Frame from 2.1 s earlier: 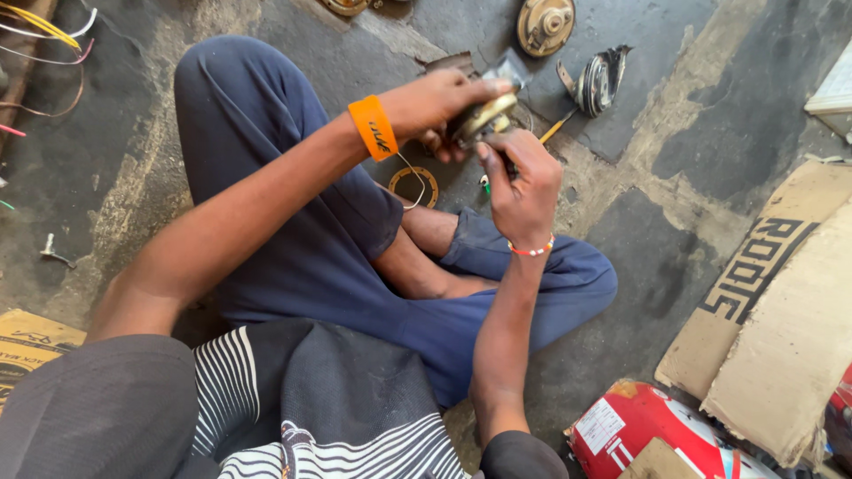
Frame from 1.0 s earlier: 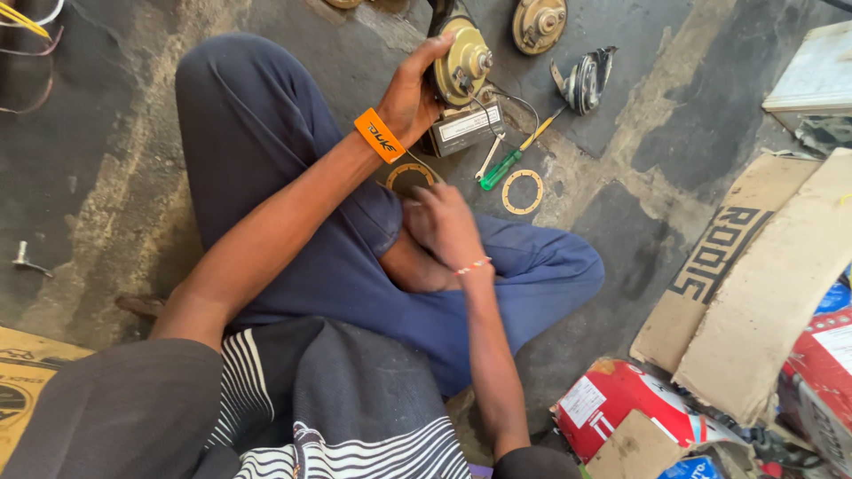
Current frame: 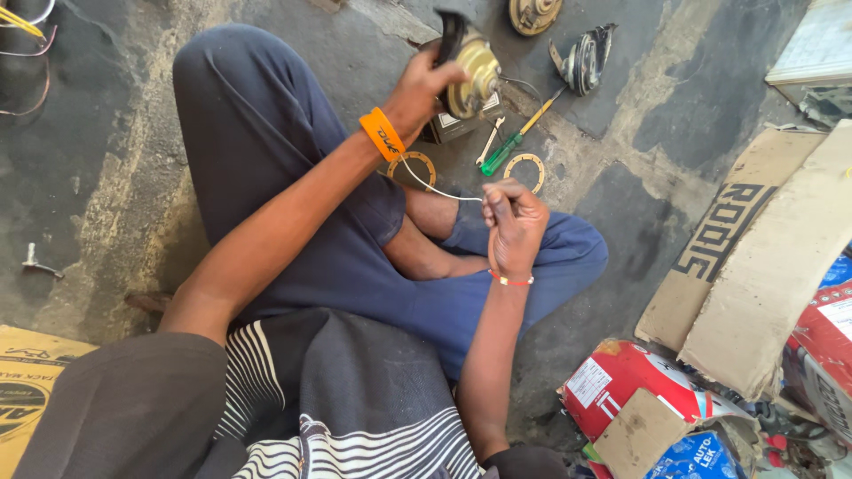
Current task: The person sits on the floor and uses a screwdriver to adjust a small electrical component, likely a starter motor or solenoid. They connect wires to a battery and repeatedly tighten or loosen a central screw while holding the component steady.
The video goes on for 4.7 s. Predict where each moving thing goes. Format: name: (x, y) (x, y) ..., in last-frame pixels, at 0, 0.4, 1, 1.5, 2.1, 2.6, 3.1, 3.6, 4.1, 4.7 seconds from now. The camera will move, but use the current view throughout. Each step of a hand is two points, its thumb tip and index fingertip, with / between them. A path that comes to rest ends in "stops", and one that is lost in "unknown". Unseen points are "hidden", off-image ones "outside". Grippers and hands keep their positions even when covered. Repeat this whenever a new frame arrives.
brass and black electric horn: (469, 69) (478, 102) (475, 110) (475, 110) (475, 110) (475, 110) (475, 110) (475, 110) (475, 110) (467, 103)
white wire: (421, 182) (416, 185) (384, 140) (393, 126) (394, 133) (394, 129) (389, 137) (375, 124) (385, 133) (404, 173)
left hand: (460, 71)/(467, 61) (479, 107)/(459, 75) (481, 170)/(481, 152) (477, 204)/(474, 201) (479, 207)/(478, 204) (460, 217)/(464, 209) (461, 217)/(466, 214) (461, 189)/(460, 180) (464, 163)/(453, 163) (475, 93)/(434, 62)
right hand: (491, 193)/(488, 193) (490, 193)/(480, 188) (482, 199)/(476, 201) (502, 181)/(496, 205) (492, 207)/(497, 203) (488, 203)/(480, 231) (477, 220)/(484, 216) (514, 190)/(497, 200) (449, 186)/(451, 179) (462, 181)/(462, 178)

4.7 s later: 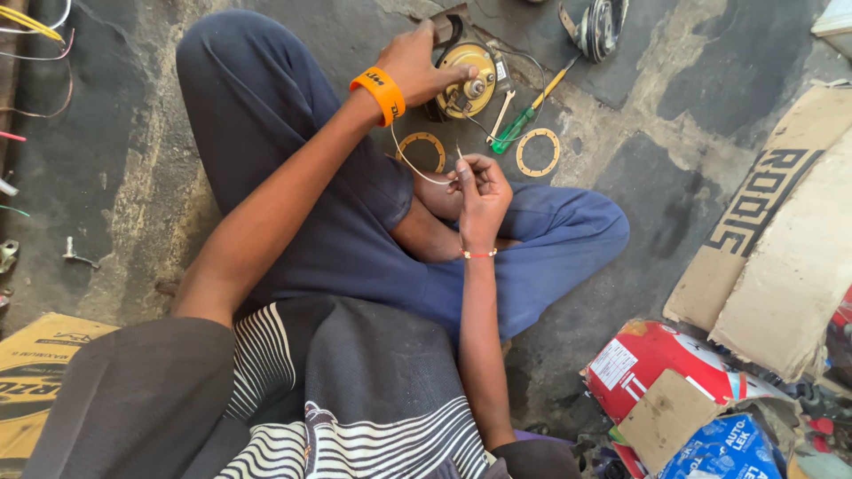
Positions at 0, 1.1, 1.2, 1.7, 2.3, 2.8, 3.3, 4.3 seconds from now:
brass and black electric horn: (465, 79) (457, 56) (459, 52) (460, 57) (460, 60) (460, 60) (459, 66) (463, 69)
white wire: (403, 157) (410, 163) (413, 159) (409, 163) (408, 164) (407, 166) (406, 159) (417, 146)
left hand: (473, 67)/(431, 36) (471, 81)/(450, 35) (474, 84)/(456, 42) (478, 89)/(462, 47) (478, 90)/(460, 49) (479, 88)/(458, 48) (481, 81)/(460, 50) (482, 78)/(451, 54)
right hand: (463, 163)/(462, 159) (471, 154)/(473, 147) (473, 150)/(476, 144) (467, 134)/(471, 133) (465, 133)/(468, 130) (466, 136)/(467, 125) (467, 130)/(467, 123) (462, 128)/(470, 118)

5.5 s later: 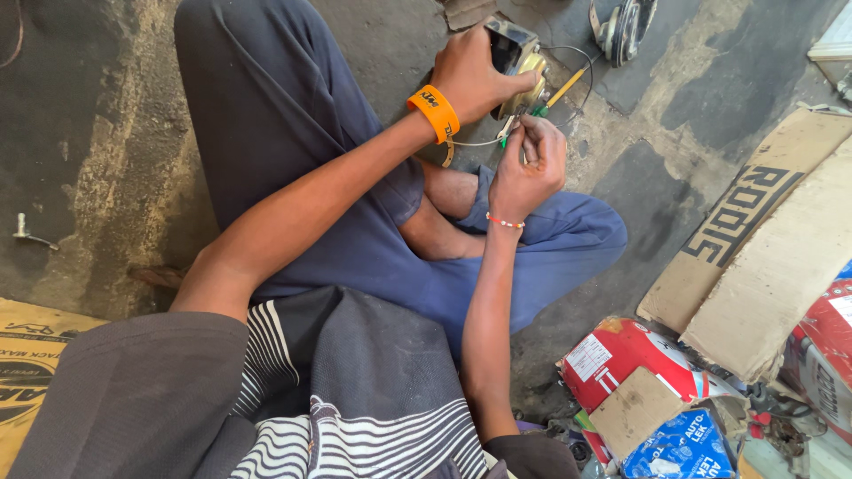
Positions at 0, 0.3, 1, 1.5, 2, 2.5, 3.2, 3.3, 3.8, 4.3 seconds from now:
brass and black electric horn: (516, 67) (517, 67) (524, 64) (535, 65) (540, 70) (533, 78) (522, 64) (528, 67) (537, 64) (519, 53)
white wire: (461, 144) (460, 143) (444, 152) (455, 154) (456, 164) (449, 184) (434, 161) (436, 163) (436, 161) (434, 153)
left hand: (537, 73)/(502, 46) (535, 75)/(501, 48) (542, 81)/(512, 45) (548, 91)/(521, 34) (548, 94)/(528, 48) (492, 38)/(546, 16) (490, 30)/(495, 11) (495, 33)/(494, 12) (508, 27)/(509, 1) (532, 50)/(514, 12)
right hand: (519, 124)/(523, 118) (508, 127)/(518, 120) (515, 127)/(517, 125) (528, 116)/(521, 113) (527, 118)/(518, 117) (522, 143)/(518, 145) (495, 126)/(506, 124) (504, 123)/(507, 121) (505, 120)/(489, 116) (502, 110)/(485, 125)

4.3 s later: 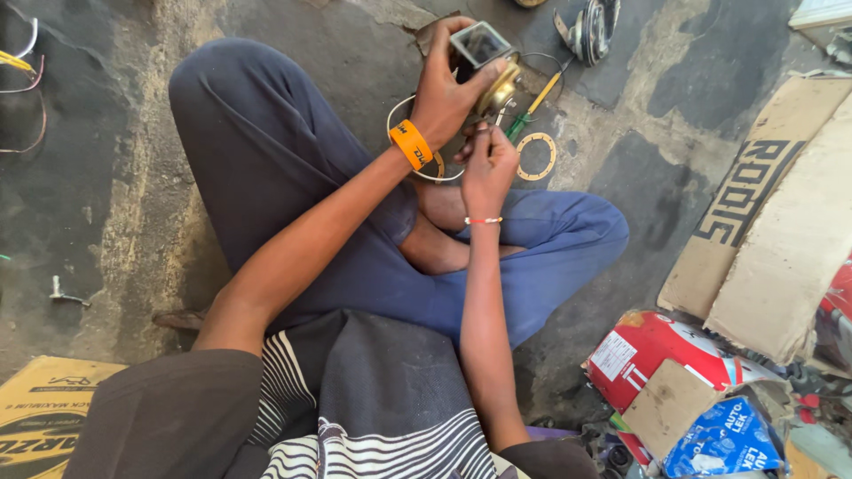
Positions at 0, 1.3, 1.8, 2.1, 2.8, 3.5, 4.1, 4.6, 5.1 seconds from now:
brass and black electric horn: (489, 69) (471, 82) (472, 85) (474, 87) (491, 91) (499, 168) (494, 191) (493, 199) (496, 199)
green and yellow screwdriver: (535, 105) (557, 183) (541, 177) (548, 175) (540, 180) (568, 253) (571, 260) (567, 258) (572, 266)
left hand: (500, 65)/(478, 33) (490, 70)/(473, 46) (490, 72)/(475, 53) (495, 87)/(479, 60) (506, 110)/(493, 73) (515, 179)/(507, 140) (510, 192)/(505, 175) (508, 205)/(507, 175) (508, 207)/(508, 185)
right hand: (483, 123)/(470, 139) (566, 223)/(579, 196) (553, 215)/(564, 185) (569, 218)/(577, 184) (568, 233)/(561, 218) (578, 288)/(590, 260) (585, 304)/(590, 274) (574, 299)/(575, 272) (577, 305)/(590, 290)

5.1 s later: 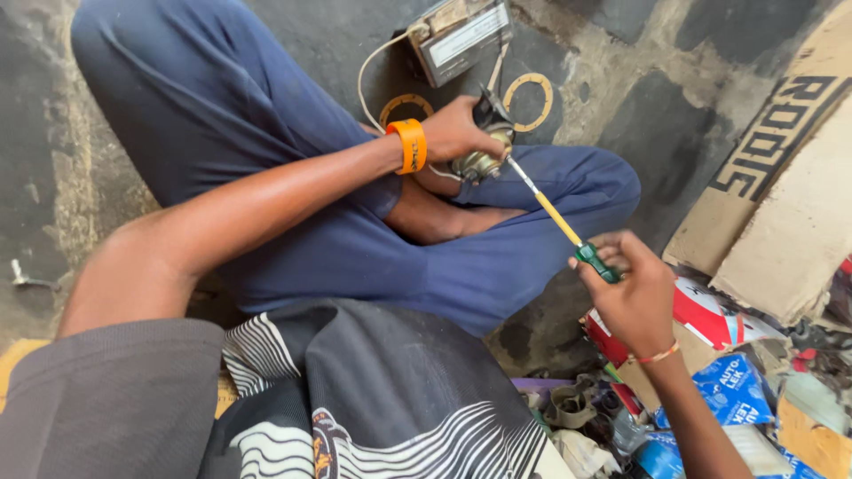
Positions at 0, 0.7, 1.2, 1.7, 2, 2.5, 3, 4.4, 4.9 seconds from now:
green and yellow screwdriver: (559, 220) (553, 217) (547, 235) (552, 216) (546, 223) (546, 229) (556, 219) (551, 216) (537, 227)
right hand: (573, 256)/(588, 239) (574, 253)/(578, 240) (564, 275)/(571, 262) (569, 256)/(580, 235) (573, 257)/(553, 254) (555, 270)/(566, 252) (575, 257)/(588, 240) (570, 265)/(575, 234) (546, 269)/(550, 241)

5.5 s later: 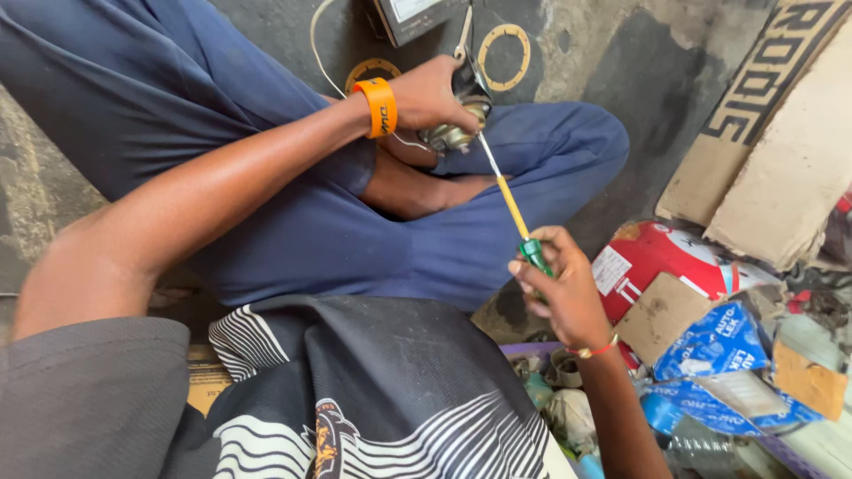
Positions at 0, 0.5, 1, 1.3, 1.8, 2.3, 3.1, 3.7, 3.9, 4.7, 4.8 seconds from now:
green and yellow screwdriver: (513, 208) (518, 200) (508, 212) (511, 219) (523, 223) (530, 220) (517, 217) (534, 198) (526, 194) (512, 208) (525, 206)
left hand: (476, 130)/(472, 89) (477, 124)/(465, 93) (475, 131)/(467, 98) (479, 139)/(476, 111) (485, 135)/(476, 98) (485, 127)/(471, 68) (477, 128)/(477, 90) (480, 122)/(472, 92) (477, 123)/(470, 94) (474, 132)/(471, 104) (474, 131)/(470, 102)
right hand: (524, 262)/(527, 242) (532, 238)/(541, 217) (539, 248)/(508, 239) (542, 254)/(508, 246) (548, 266)/(531, 241) (557, 264)/(543, 236) (539, 260)/(530, 240) (551, 245)/(554, 214) (539, 239)/(544, 208) (526, 248)/(531, 234) (538, 245)/(552, 225)

